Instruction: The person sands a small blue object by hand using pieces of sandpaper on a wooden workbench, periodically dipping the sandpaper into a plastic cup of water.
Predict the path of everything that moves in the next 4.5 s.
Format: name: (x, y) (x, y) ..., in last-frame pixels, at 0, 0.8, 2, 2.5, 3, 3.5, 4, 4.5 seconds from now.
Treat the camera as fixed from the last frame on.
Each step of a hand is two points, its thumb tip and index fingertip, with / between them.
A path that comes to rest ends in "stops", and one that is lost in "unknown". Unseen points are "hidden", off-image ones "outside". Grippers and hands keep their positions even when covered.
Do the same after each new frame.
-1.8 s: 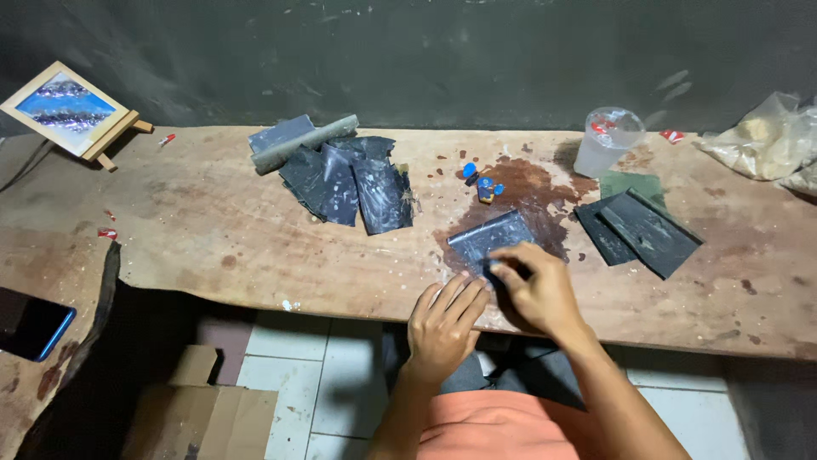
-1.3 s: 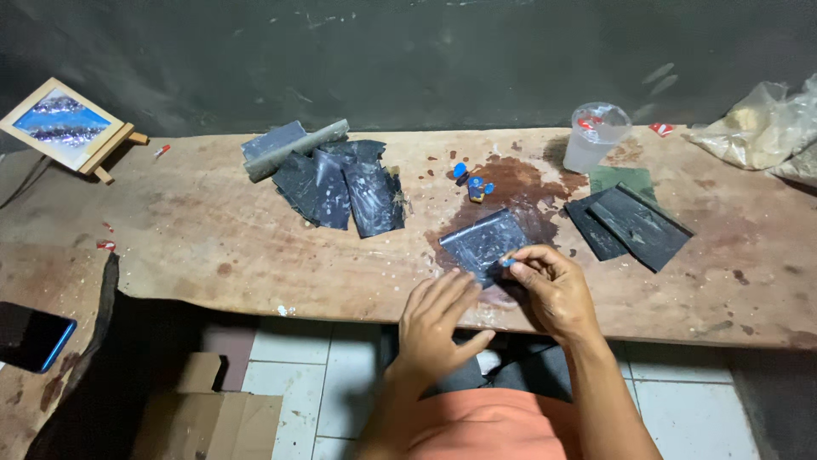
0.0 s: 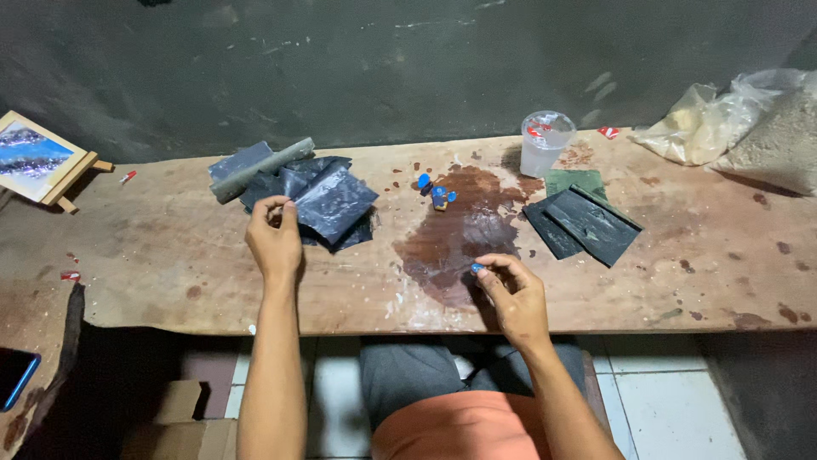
blue-black sandpaper with curled edge: (333, 204) (330, 211) (330, 211) (330, 211) (330, 211) (330, 211) (301, 182) (328, 190)
curled sandpaper with olive-green back: (594, 225) (583, 219) (473, 255) (473, 260) (471, 261) (491, 254) (498, 250) (499, 250)
left hand: (288, 206)/(286, 200) (292, 216)/(286, 206) (451, 261)/(453, 257) (449, 261)/(445, 264) (448, 264)/(440, 268) (363, 231)/(351, 212) (272, 203)/(275, 197) (290, 202)/(295, 197)
right hand: (482, 271)/(478, 262) (600, 234)/(601, 227) (510, 255)/(498, 257) (514, 260)/(504, 261) (509, 261)/(500, 260) (516, 263)/(509, 259) (524, 263)/(518, 262) (526, 261)/(519, 262)

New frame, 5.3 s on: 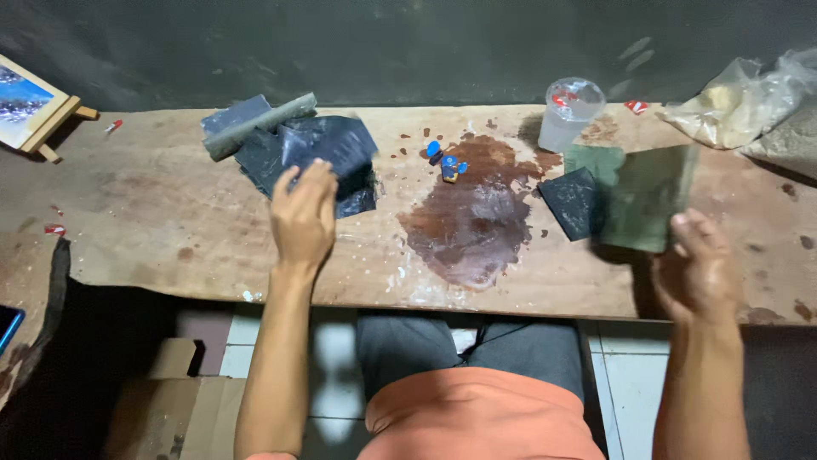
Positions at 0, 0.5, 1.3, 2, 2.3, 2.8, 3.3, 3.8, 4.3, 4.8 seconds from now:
blue-black sandpaper with curled edge: (342, 149) (362, 185) stops
curled sandpaper with olive-green back: (646, 198) (650, 195) (692, 187) (653, 192) stops
small dark sandpaper with green back: (571, 202) (571, 202) (593, 172) (576, 189) (550, 211) (511, 175) (501, 184) (498, 196) (486, 210) (471, 225)
large grey-green sandpaper piece: (592, 162) (592, 162) (560, 167) (538, 193) (570, 190) (614, 201) (604, 200) (600, 200) (587, 207) (579, 217)
left hand: (329, 183)/(338, 176) (492, 216)/(505, 200) (534, 159)/(539, 151) (518, 170)/(526, 163) (542, 189)/(552, 178) (474, 164)/(477, 163) (467, 167)/(463, 168) (482, 168)/(481, 173) (482, 175)/(485, 179) (485, 195)/(491, 197)
right hand: (673, 216)/(671, 217) (673, 226)/(674, 213) (701, 219)/(696, 216) (581, 206)/(612, 188) (561, 204)/(580, 200) (661, 193)/(654, 188) (656, 192)/(650, 198) (644, 194)/(639, 176) (632, 196)/(621, 190) (626, 198)/(633, 226)

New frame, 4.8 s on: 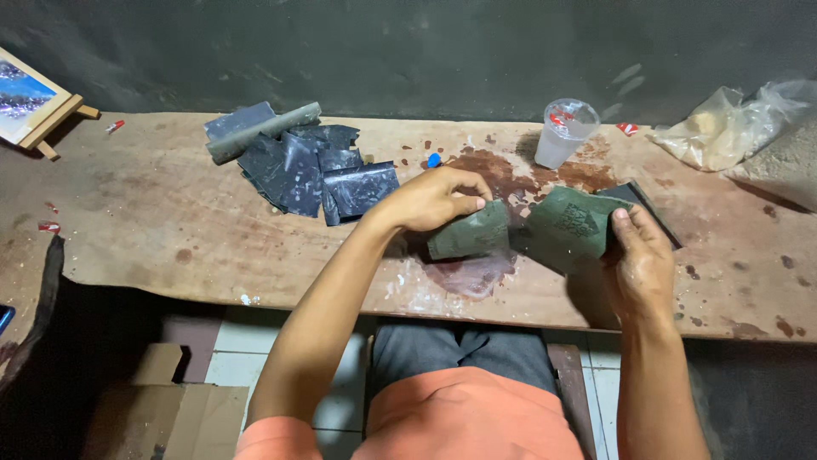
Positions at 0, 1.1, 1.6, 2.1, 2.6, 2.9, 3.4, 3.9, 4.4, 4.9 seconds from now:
small dark sandpaper with green back: (470, 231) (452, 250) (463, 250) (508, 221) (473, 271) stops
large grey-green sandpaper piece: (572, 227) (573, 233) (572, 232) (620, 172) (595, 212) (586, 226) stops
left hand: (483, 203)/(489, 206) (476, 223)/(483, 227) (490, 226)/(494, 233) (498, 196)/(526, 202) (448, 309)/(455, 287) (461, 323)/(464, 284) (464, 323)/(465, 272) (468, 331)/(473, 278) (471, 331)/(478, 280) (477, 328)/(485, 276)
right hand: (617, 211)/(624, 237) (618, 215)/(611, 216) (616, 215)/(608, 221) (676, 156)/(669, 166) (599, 257)/(571, 223) (500, 256)/(474, 236) (496, 267)/(487, 256) (486, 278)/(484, 274) (492, 262)/(487, 262) (492, 256)/(488, 256)

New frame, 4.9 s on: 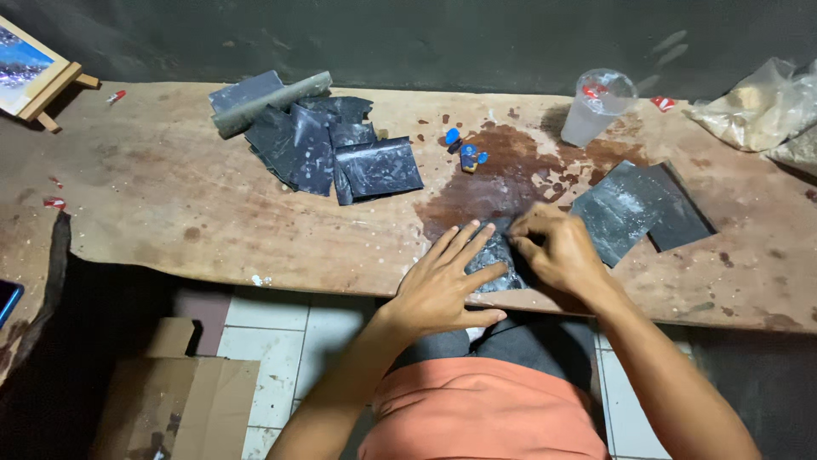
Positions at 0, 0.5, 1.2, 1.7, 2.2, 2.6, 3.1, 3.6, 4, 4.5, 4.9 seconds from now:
small blue stone: hidden hidden hidden hidden hidden hidden hidden (512, 248) (527, 230) hidden hidden
left hand: (499, 317)/(508, 264) (501, 313)/(507, 264) (501, 316)/(509, 262) (484, 311)/(507, 266) (474, 308)/(507, 262) (471, 309)/(506, 262) (475, 304)/(509, 262) (476, 306)/(510, 262) (477, 302)/(505, 261) (478, 300)/(502, 262) (484, 304)/(501, 262)
right hand: (515, 242)/(511, 241) (512, 236)/(511, 237) (521, 265)/(521, 265) (517, 258)/(517, 258) (519, 251)/(517, 250) (510, 241)/(511, 240) (510, 237)/(513, 234) (520, 243)/(516, 240) (538, 227)/(533, 219) (511, 227)/(509, 222) (518, 247)/(518, 240)

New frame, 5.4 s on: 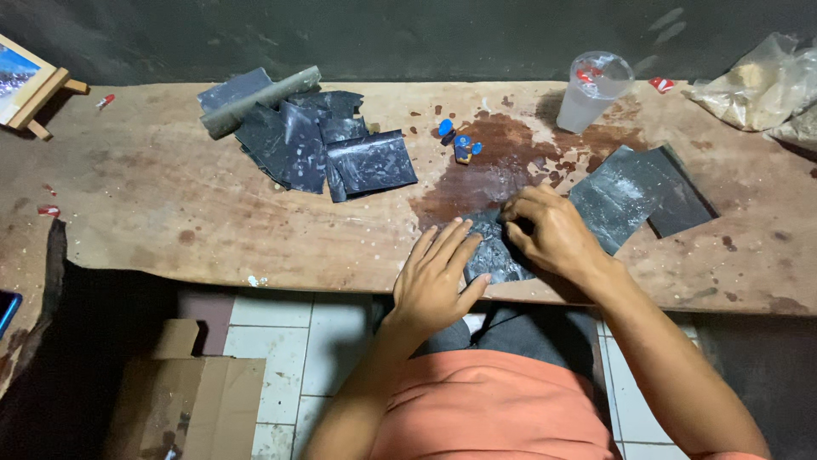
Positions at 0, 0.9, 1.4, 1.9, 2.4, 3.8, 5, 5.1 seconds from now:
left hand: (489, 277)/(479, 237) (451, 263)/(466, 230) (464, 267)/(475, 237) (499, 279)/(503, 244) (510, 294)/(503, 237) (485, 296)/(503, 239) stops
right hand: (505, 226)/(510, 223) (504, 290)/(502, 288) (509, 289)/(506, 287) (506, 229)/(506, 226) (506, 230)/(512, 230) (508, 229)/(517, 227) (511, 237)/(518, 235) (506, 233)/(516, 232)

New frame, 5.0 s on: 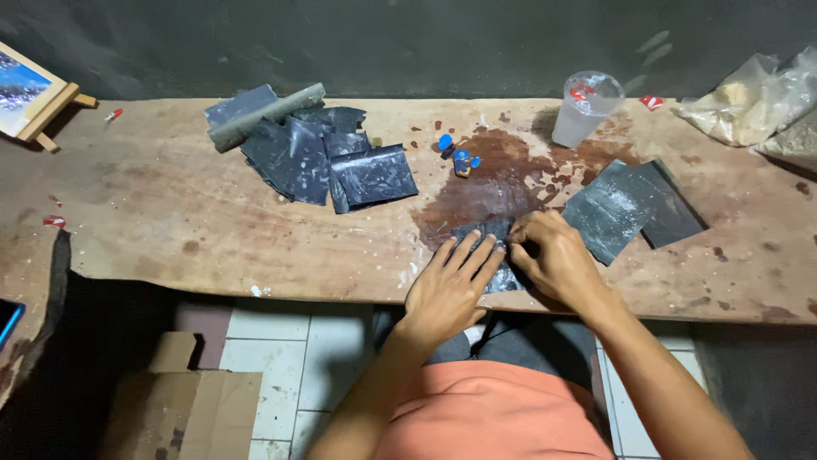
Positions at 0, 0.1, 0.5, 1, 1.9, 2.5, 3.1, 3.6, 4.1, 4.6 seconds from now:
right hand: (510, 248)/(516, 247) (505, 244)/(514, 243) (510, 248)/(518, 248) (513, 249)/(518, 249) (501, 231)/(510, 230) (504, 232)/(512, 231) (505, 232)/(513, 231) (503, 230)/(511, 227) (502, 232)/(511, 228) (513, 235)/(516, 225)

